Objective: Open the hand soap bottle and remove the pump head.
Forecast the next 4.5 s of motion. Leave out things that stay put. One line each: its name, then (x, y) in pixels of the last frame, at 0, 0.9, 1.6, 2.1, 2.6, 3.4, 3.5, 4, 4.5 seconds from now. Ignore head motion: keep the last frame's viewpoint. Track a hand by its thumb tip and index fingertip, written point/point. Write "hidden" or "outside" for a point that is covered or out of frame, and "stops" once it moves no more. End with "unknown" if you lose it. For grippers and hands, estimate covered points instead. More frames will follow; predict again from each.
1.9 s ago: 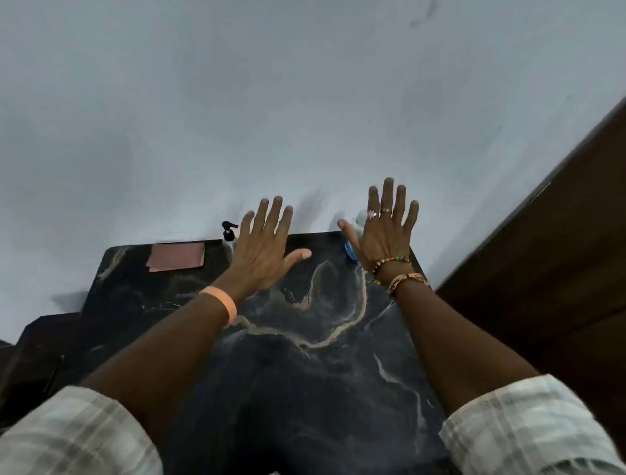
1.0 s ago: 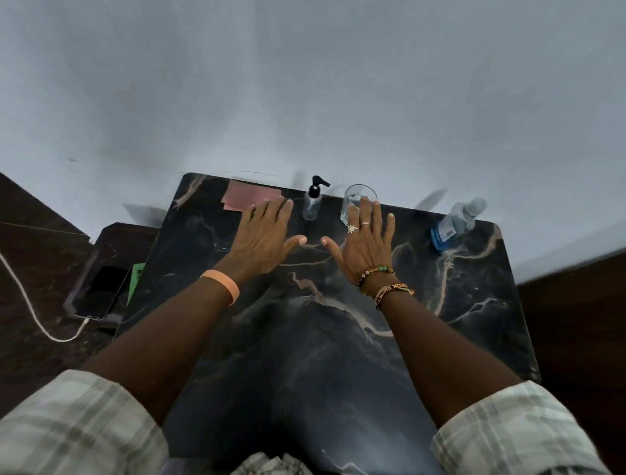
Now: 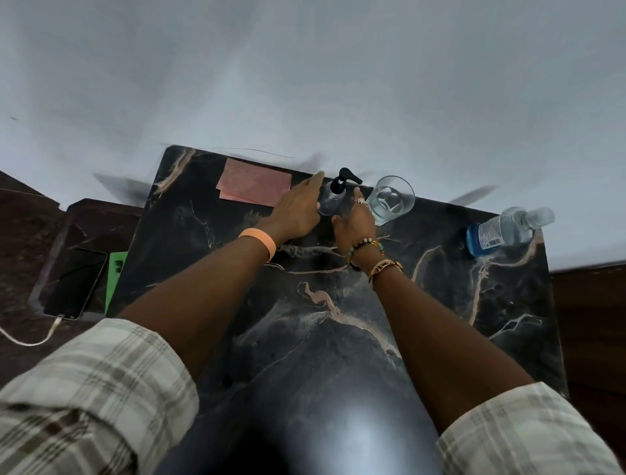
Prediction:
small clear soap bottle: (331, 201) (378, 253) (425, 354) (378, 360) (377, 363) (372, 357) stops
black pump head with tube: (341, 181) (388, 237) (435, 339) (386, 343) (386, 347) (388, 356) stops
left hand: (315, 207)/(320, 173) (367, 263)/(375, 235) (434, 363)/(434, 333) (387, 359)/(386, 346) (388, 359)/(386, 370) (385, 365)/(384, 337) (387, 367)/(386, 336) (387, 370)/(379, 328) (386, 367)/(384, 348)
right hand: (337, 218)/(359, 189) (363, 259)/(378, 236) (406, 355)/(419, 332) (361, 360)/(371, 342) (361, 357)/(372, 345) (365, 362)/(374, 345) (364, 364)/(375, 341) (362, 371)/(374, 342) (362, 371)/(373, 341)

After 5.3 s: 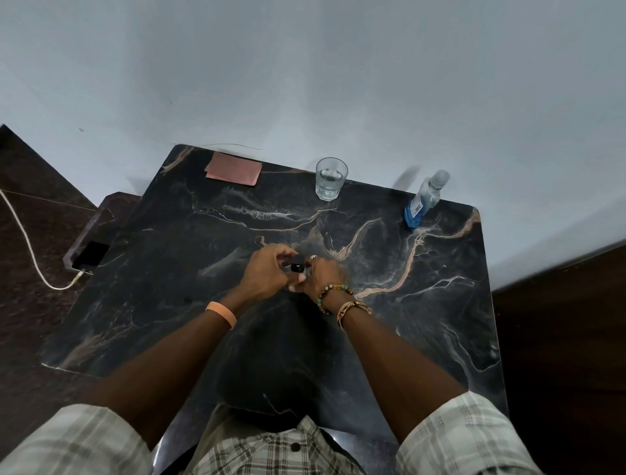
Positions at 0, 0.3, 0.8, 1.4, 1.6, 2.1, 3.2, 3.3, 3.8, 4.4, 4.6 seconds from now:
black pump head with tube: (297, 265) (298, 265) (296, 262) (299, 260) (299, 259) (285, 230) (235, 288) (236, 290) (233, 292) (226, 284) (223, 282)
left hand: (303, 281)/(300, 259) (302, 279)/(301, 260) (302, 281)/(304, 260) (304, 276)/(299, 259) (306, 276)/(299, 258) (295, 245)/(286, 228) (230, 283)/(227, 274) (233, 287)/(229, 280) (240, 290)/(228, 272) (331, 190)/(300, 152) (384, 181)/(365, 145)
right hand: (289, 286)/(304, 266) (289, 286)/(303, 266) (289, 284)/(301, 267) (290, 285)/(303, 275) (290, 288)/(303, 276) (289, 262)/(314, 223) (228, 275)/(225, 269) (229, 279)/(225, 274) (222, 277)/(221, 271) (350, 172)/(345, 174) (419, 165)/(410, 173)

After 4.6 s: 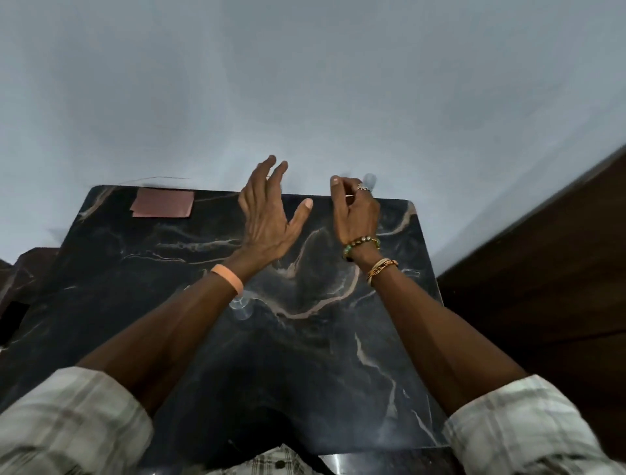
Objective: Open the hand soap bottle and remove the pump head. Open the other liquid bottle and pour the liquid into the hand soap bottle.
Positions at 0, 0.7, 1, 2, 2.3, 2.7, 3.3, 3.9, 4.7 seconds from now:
black pump head with tube: (173, 325) (161, 318) stops
clear bottle of blue liquid: (363, 198) (363, 198) (363, 198) (347, 241) (339, 273) (339, 276) stops
translucent white bottle cap: (369, 181) (369, 181) (369, 181) (353, 221) (343, 256) stops
left hand: (308, 198)/(284, 165) (353, 235)/(346, 211) (349, 232)/(344, 205) (331, 236)/(335, 229) (319, 267)/(324, 263) (345, 277)/(345, 246) (347, 272)/(349, 243) stops
right hand: (339, 177)/(334, 185) (393, 219)/(392, 224) (362, 220)/(383, 213) (338, 243)/(350, 239) (327, 276)/(342, 271) stops

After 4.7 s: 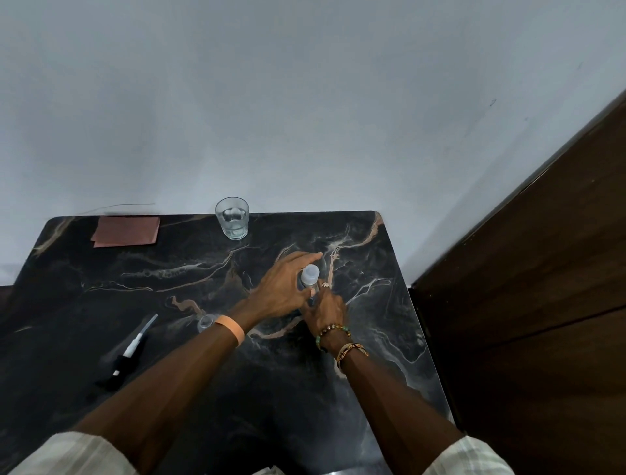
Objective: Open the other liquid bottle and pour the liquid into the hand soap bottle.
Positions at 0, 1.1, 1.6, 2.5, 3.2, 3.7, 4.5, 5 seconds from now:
translucent white bottle cap: (310, 274) (310, 273) (310, 274) (309, 270) (337, 291) (354, 366) (343, 379) (343, 379)
left hand: (316, 288)/(319, 257) (315, 286)/(316, 262) (316, 287)/(319, 260) (319, 285)/(315, 260) (345, 302)/(342, 279) (358, 364)/(357, 366) (246, 353)/(230, 327) (233, 336)/(210, 313)
right hand: (300, 296)/(311, 286) (300, 297)/(311, 288) (299, 297)/(311, 284) (300, 297)/(313, 287) (358, 301)/(357, 288) (355, 361)/(352, 366) (351, 333)/(360, 323) (281, 306)/(307, 287)

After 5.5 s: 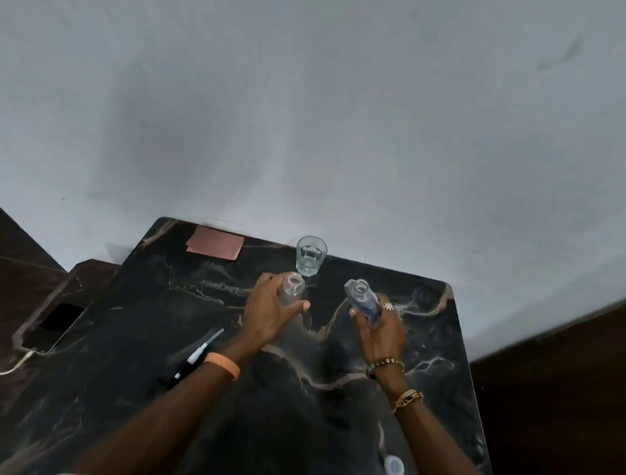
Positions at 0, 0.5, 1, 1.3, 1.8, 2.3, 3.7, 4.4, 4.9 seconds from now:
small clear soap bottle: (291, 291) (338, 201) (354, 188) (358, 190) (359, 188) stops
clear bottle of blue liquid: (365, 302) (399, 193) (414, 168) (418, 165) (423, 161) (424, 161) (424, 156) stops
left hand: (309, 306)/(294, 277) (353, 222)/(329, 196) (373, 207)/(345, 184) (375, 206)/(349, 183) (377, 205)/(349, 179) (378, 208)/(350, 182) (379, 205)/(353, 180) stops
right hand: (354, 308)/(367, 295) (402, 208)/(409, 182) (427, 183)/(427, 151) (441, 178)/(436, 147) (450, 180)/(443, 147) (457, 177)/(446, 147) (461, 170)/(448, 138) stops

